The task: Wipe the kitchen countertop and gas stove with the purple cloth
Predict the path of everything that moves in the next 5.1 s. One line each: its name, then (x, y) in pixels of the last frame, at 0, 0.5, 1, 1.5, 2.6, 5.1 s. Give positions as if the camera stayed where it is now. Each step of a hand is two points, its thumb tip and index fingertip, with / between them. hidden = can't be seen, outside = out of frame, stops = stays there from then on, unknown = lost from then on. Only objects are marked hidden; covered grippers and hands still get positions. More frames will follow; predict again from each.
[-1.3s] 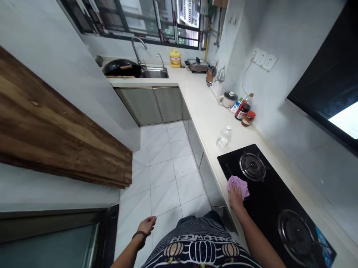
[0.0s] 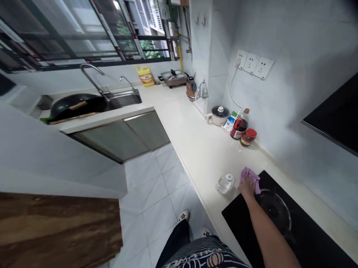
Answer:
purple cloth: (250, 179) (232, 211) (213, 186) (210, 183) (187, 151) (225, 148)
clear plastic bottle: (225, 184) (225, 184) (225, 184) (225, 184) (228, 174) (238, 177)
right hand: (243, 181)/(244, 174) (222, 216)/(222, 204) (206, 191)/(205, 180) (200, 187)/(204, 178) (224, 180)/(240, 175) unknown

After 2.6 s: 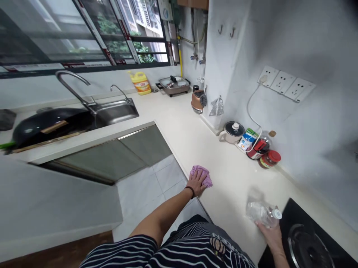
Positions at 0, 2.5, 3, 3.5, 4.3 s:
purple cloth: (201, 176) (242, 169) (254, 184) (257, 176) (265, 189)
clear plastic bottle: (263, 213) (275, 217) stops
left hand: (206, 185)/(206, 174) (244, 175)/(250, 170) (255, 194)/(263, 190) (260, 184)/(266, 178) (263, 197)/(271, 194)

